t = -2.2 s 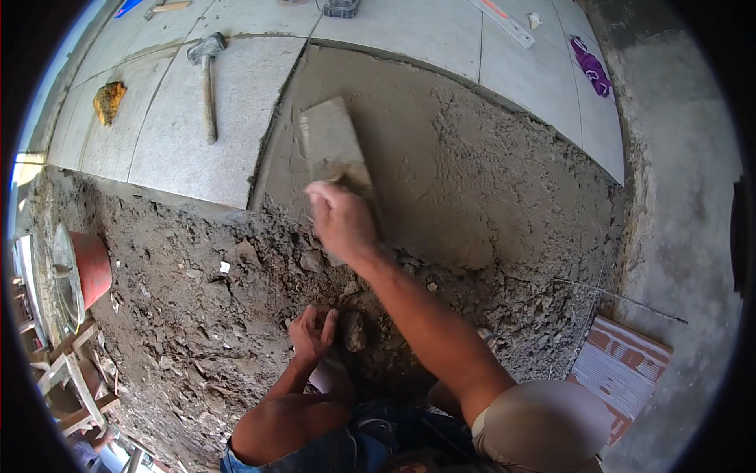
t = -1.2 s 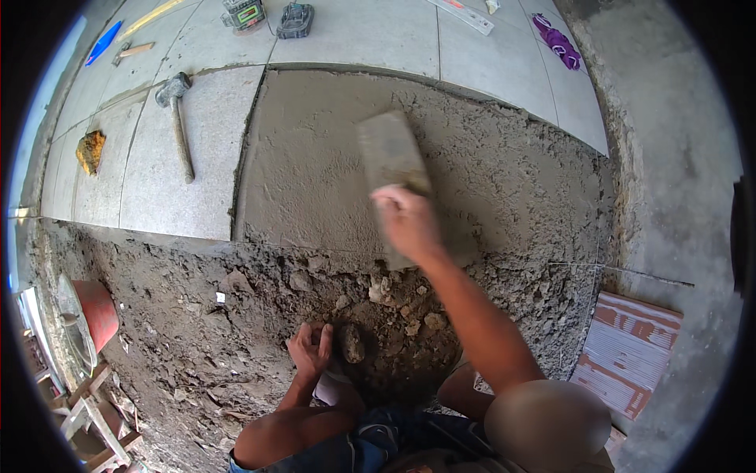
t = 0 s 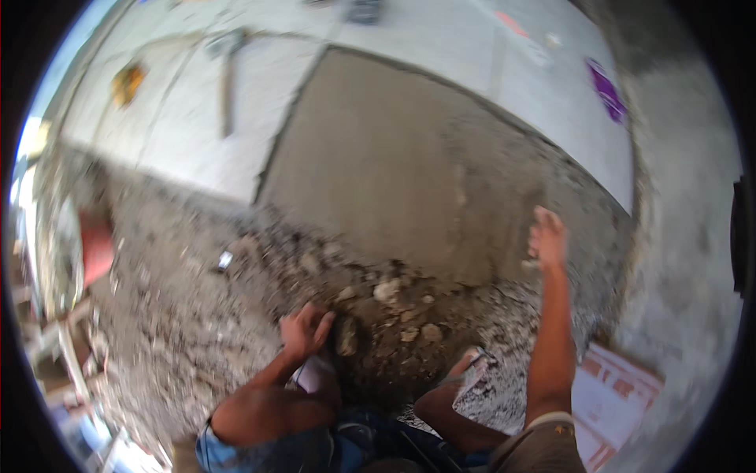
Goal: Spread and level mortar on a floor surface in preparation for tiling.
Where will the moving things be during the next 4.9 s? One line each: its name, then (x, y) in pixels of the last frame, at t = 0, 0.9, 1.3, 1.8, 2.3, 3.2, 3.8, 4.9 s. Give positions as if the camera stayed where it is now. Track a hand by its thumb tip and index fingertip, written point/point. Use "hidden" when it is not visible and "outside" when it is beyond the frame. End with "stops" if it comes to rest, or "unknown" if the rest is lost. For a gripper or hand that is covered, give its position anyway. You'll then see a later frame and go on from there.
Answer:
rectangular mortar float: (529, 231) (352, 185) (336, 195) (336, 218) (324, 207) (406, 166) (470, 178) (350, 162)
left hand: (331, 316)/(322, 317) (326, 247)/(308, 237) (325, 256)/(307, 248) (318, 259)/(306, 247) (323, 260)/(312, 245) (356, 344)/(340, 340) (351, 344)/(340, 334) (345, 342)/(336, 336)
right hand: (544, 212)/(537, 214) (383, 231)/(385, 194) (357, 229)/(363, 192) (352, 221)/(354, 204) (340, 212)/(345, 192) (408, 161)/(417, 149) (472, 170)/(479, 166) (347, 165)/(350, 163)

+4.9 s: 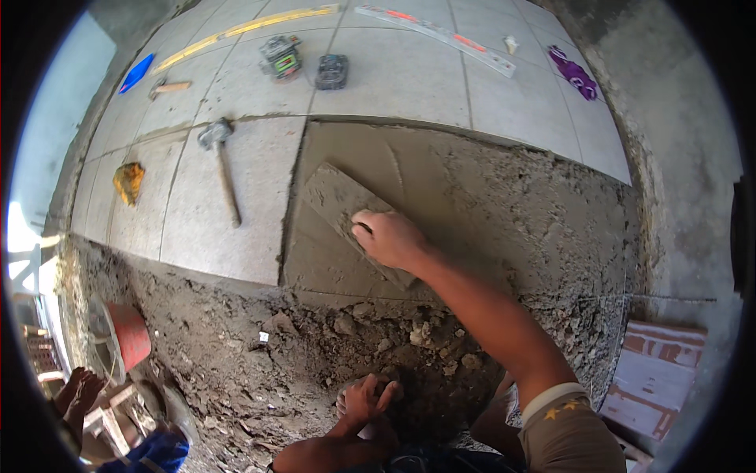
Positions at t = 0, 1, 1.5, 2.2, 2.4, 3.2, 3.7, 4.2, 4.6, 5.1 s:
rectangular mortar float: (360, 223) (498, 207) (471, 195) (447, 232) (520, 245) (462, 204) (500, 199) (423, 176) (467, 198) (481, 189)
right hand: (358, 227)/(361, 223) (503, 194)/(501, 206) (469, 188)/(475, 191) (452, 230)/(454, 223) (528, 242)/(532, 238) (464, 197)/(462, 207) (494, 189)/(500, 191) (432, 180)/(439, 170) (446, 187)/(445, 177) (481, 192)/(489, 184)

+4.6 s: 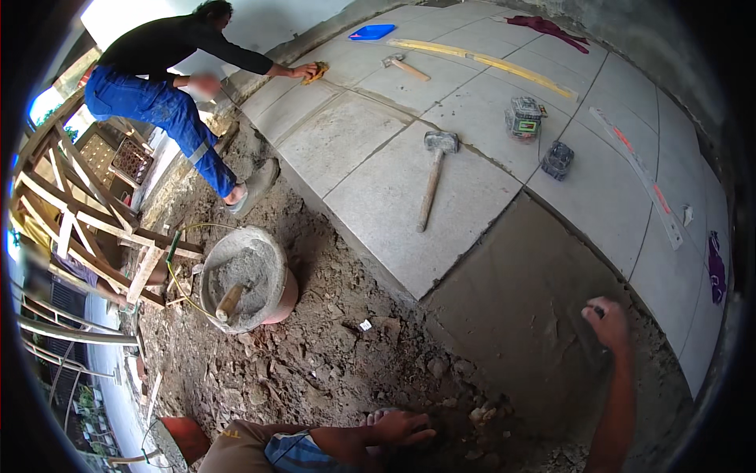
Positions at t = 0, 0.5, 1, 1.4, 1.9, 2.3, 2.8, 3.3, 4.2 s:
rectangular mortar float: (594, 331) (606, 331) (585, 315) (592, 390) (561, 371) (485, 377) (579, 367) (592, 390) (606, 360)
right hand: (587, 313)/(590, 304) (605, 333)/(613, 330) (588, 309)/(594, 307) (591, 400)/(599, 395) (568, 375)/(572, 372) (481, 396)/(494, 384) (586, 370)/(597, 364) (591, 398)/(601, 394) (612, 357)/(617, 354)

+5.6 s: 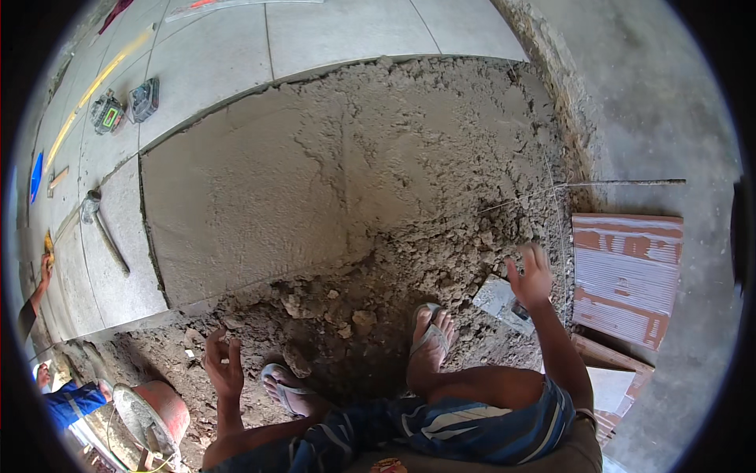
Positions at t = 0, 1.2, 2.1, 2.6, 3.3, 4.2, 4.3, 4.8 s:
wooden-handled scoop trowel: (151, 438) (151, 438) (151, 438) (154, 439) (148, 406) (161, 171) (168, 160) (207, 184)
red cement bucket with yellow handle: (152, 417) (152, 417) (152, 417) (153, 418) (164, 416) (169, 421) stops
left hand: (235, 341)/(226, 332) (265, 364)/(258, 361) (148, 452)/(152, 460) (160, 454)/(155, 435) (190, 462)/(187, 445) (185, 463)/(204, 460) (183, 457)/(202, 454) (187, 464)/(191, 460)
right hand: (510, 261)/(520, 248) (517, 187)/(522, 179) (145, 428)/(146, 400) (157, 427)/(161, 418) (187, 406)/(173, 374) (200, 180)/(201, 165) (207, 169)/(209, 156) (260, 193)/(255, 170)

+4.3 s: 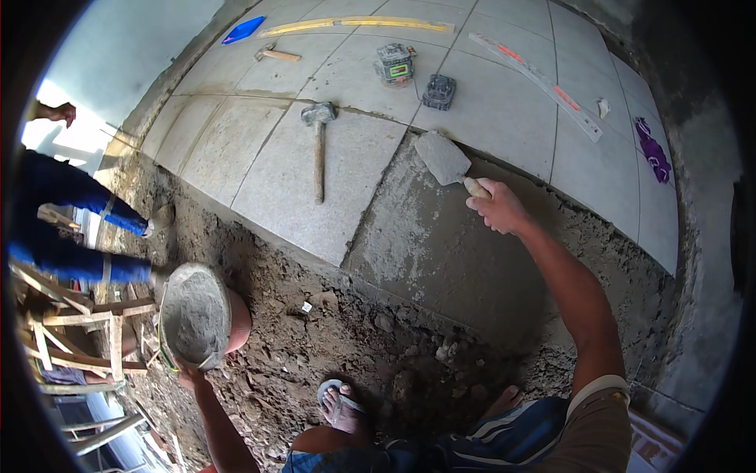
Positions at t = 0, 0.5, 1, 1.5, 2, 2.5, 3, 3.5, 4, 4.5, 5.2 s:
wooden-handled scoop trowel: (452, 168) (477, 220) (495, 235) (529, 244) (548, 280) (535, 207) (462, 259) (393, 260) (430, 209) (443, 222) (377, 273)
left hand: (173, 352)/(191, 363) (167, 356)/(171, 354) (168, 350)/(178, 358) (165, 349)/(165, 349) (167, 348)/(170, 350) (159, 349)/(173, 353) (171, 352)/(174, 354) (171, 357)/(184, 357) (171, 355)/(190, 360) (172, 353)/(189, 359) (182, 346)/(198, 352)
right hand: (469, 202)/(470, 191) (504, 260)/(502, 236) (511, 277)/(510, 255) (549, 284)/(548, 264) (564, 326)/(565, 303) (544, 242)/(543, 233) (498, 288)/(494, 267) (438, 287)/(431, 255) (467, 234)/(467, 220) (470, 261)/(470, 245) (446, 313)/(433, 274)

